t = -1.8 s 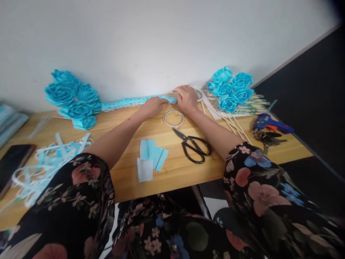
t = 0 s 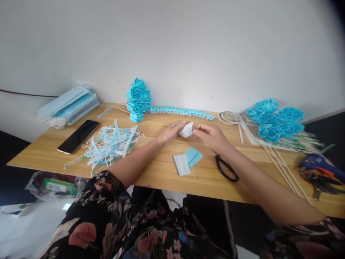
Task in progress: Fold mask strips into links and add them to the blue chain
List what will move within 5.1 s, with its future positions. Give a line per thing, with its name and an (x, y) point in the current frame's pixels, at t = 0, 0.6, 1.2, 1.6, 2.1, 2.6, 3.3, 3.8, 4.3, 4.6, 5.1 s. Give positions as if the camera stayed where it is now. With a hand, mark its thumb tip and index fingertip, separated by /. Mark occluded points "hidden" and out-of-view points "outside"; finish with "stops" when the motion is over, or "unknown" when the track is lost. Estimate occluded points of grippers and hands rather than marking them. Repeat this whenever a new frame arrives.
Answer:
small blue and white mask piece: (187, 130) (187, 121) (189, 128) (186, 132) (182, 136) (187, 127) (185, 130) (186, 130) stops
left hand: (187, 121)/(193, 125) (189, 122)/(186, 126) (191, 123)/(184, 130) (190, 126)/(184, 130) (191, 128)/(183, 132) (190, 125)/(187, 128) (190, 125)/(185, 132) (191, 131)/(185, 133) (192, 127)/(185, 133) (189, 130)/(184, 133) (190, 133)/(184, 136)
right hand: (192, 132)/(190, 133) (202, 117)/(193, 122) (194, 126)/(192, 129) (192, 129)/(189, 124) (190, 130)/(188, 121) (197, 124)/(194, 118) (192, 132)/(190, 130) (191, 132)/(193, 130) (192, 130)/(192, 122) (195, 126)/(194, 120) (191, 131)/(189, 125)

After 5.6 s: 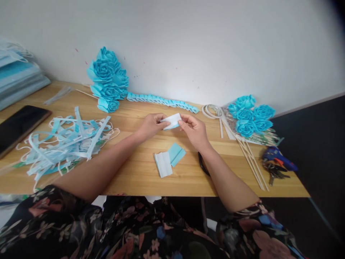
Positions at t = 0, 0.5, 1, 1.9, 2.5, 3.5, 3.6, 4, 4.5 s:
black-handled scissors: (203, 163) (203, 163) (202, 155) (233, 161) (199, 141) (186, 141) stops
thin white tape roll: (193, 126) (193, 126) (193, 126) (197, 108) (168, 113) (175, 118) stops
left hand: (171, 124)/(166, 125) (165, 122)/(167, 117) (177, 130)/(182, 129) (195, 112)/(191, 115) (159, 111)/(163, 121) (170, 122)/(163, 131) (171, 122)/(163, 131) (172, 122)/(164, 131) (172, 123)/(168, 133)
right hand: (179, 121)/(177, 115) (204, 120)/(200, 116) (204, 156)/(204, 147) (235, 166)/(228, 148) (214, 135)/(177, 136) (189, 136)/(167, 136) (188, 136)/(167, 137) (186, 134)/(166, 137) (184, 135)/(166, 137)

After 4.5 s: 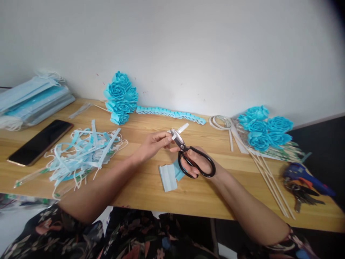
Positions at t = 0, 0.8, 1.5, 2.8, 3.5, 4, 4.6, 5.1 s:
black-handled scissors: (189, 155) (188, 159) (188, 157) (190, 155) (188, 158) (189, 158) (196, 150) (193, 155)
left hand: (176, 138)/(172, 147) (171, 133)/(169, 143) (173, 133)/(172, 144) (177, 138)/(172, 148) (177, 139)/(172, 147) (172, 133)/(169, 145) stops
right hand: (188, 150)/(170, 151) (195, 162)/(168, 156) (190, 153)/(174, 162) (188, 150)/(172, 158) (187, 157)/(173, 164) (200, 160)/(172, 160) (205, 143)/(180, 149) (197, 150)/(174, 154)

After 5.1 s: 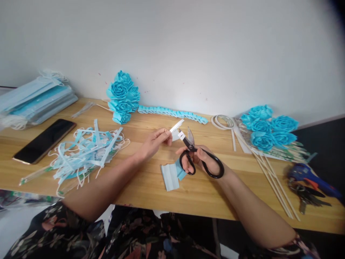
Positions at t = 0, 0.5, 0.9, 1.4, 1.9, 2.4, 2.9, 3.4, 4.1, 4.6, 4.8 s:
black-handled scissors: (196, 154) (195, 154) (194, 154) (197, 150) (202, 146) (197, 154) (193, 157) (192, 158) (191, 158) (192, 156) (193, 155)
thin white tape roll: (176, 127) (178, 127) (176, 127) (173, 123) (171, 125) (172, 124) (177, 128) (179, 130) (187, 137) stops
left hand: (172, 131)/(171, 142) (174, 134)/(174, 141) (172, 133)/(169, 140) (168, 129)/(171, 135) (166, 122)/(170, 134) (166, 122)/(172, 134) (173, 132)/(176, 139) (176, 138)/(179, 142) (184, 149)/(181, 148) stops
right hand: (199, 149)/(176, 153) (196, 149)/(175, 155) (196, 148)/(176, 155) (200, 142)/(179, 149) (209, 130)/(183, 137) (200, 146)/(177, 154) (192, 153)/(174, 157) (192, 156)/(174, 162) (191, 156)/(182, 171) (191, 153)/(187, 170) (190, 152)/(187, 169)

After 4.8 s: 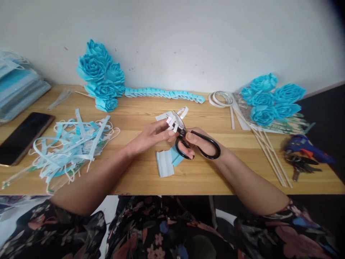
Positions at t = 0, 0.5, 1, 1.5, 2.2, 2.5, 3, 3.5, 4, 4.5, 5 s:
black-handled scissors: (189, 137) (190, 136) (188, 141) (188, 141) (189, 139) (189, 138) (189, 138) (188, 138) (195, 133) (192, 137) (192, 138)
thin white tape roll: (181, 116) (179, 116) (174, 112) (171, 110) (174, 112) (174, 111) (174, 109) (172, 111) (167, 107) (165, 108) (163, 106)
left hand: (178, 130)/(176, 134) (175, 126)/(170, 139) (168, 118)/(164, 131) (164, 114)/(165, 129) (167, 118)/(170, 131) (168, 118)/(170, 132) (168, 118)/(171, 130) (169, 119)/(169, 132) (159, 112)/(158, 130) (157, 110)/(151, 131) (158, 111)/(166, 117)
right hand: (186, 134)/(183, 153) (185, 132)/(173, 142) (197, 141)/(167, 146) (189, 137)/(169, 147) (188, 137)/(171, 145) (188, 135)/(170, 145) (188, 134)/(172, 145) (187, 137)/(170, 143) (214, 126)/(172, 134) (203, 126)/(170, 142) (200, 127)/(175, 144)

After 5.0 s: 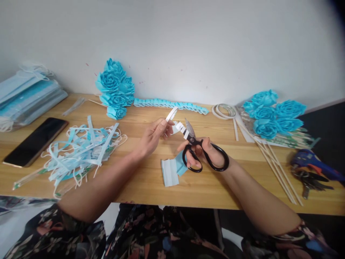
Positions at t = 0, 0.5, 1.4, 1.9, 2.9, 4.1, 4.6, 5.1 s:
thin white tape roll: (170, 117) (175, 117) (172, 118) (174, 118) (186, 125) stops
left hand: (166, 121)/(173, 127) (173, 127)/(177, 129) (166, 122)/(170, 129) (170, 123)/(176, 130) (180, 138)/(181, 142) (183, 142)/(182, 144) (185, 142)/(182, 146) (179, 134)/(178, 143)
right hand: (206, 138)/(181, 153) (206, 136)/(178, 148) (202, 138)/(177, 148) (196, 145)/(174, 155) (201, 146)/(173, 156) (196, 146)/(175, 156) (194, 145)/(179, 158) (196, 144)/(178, 155)

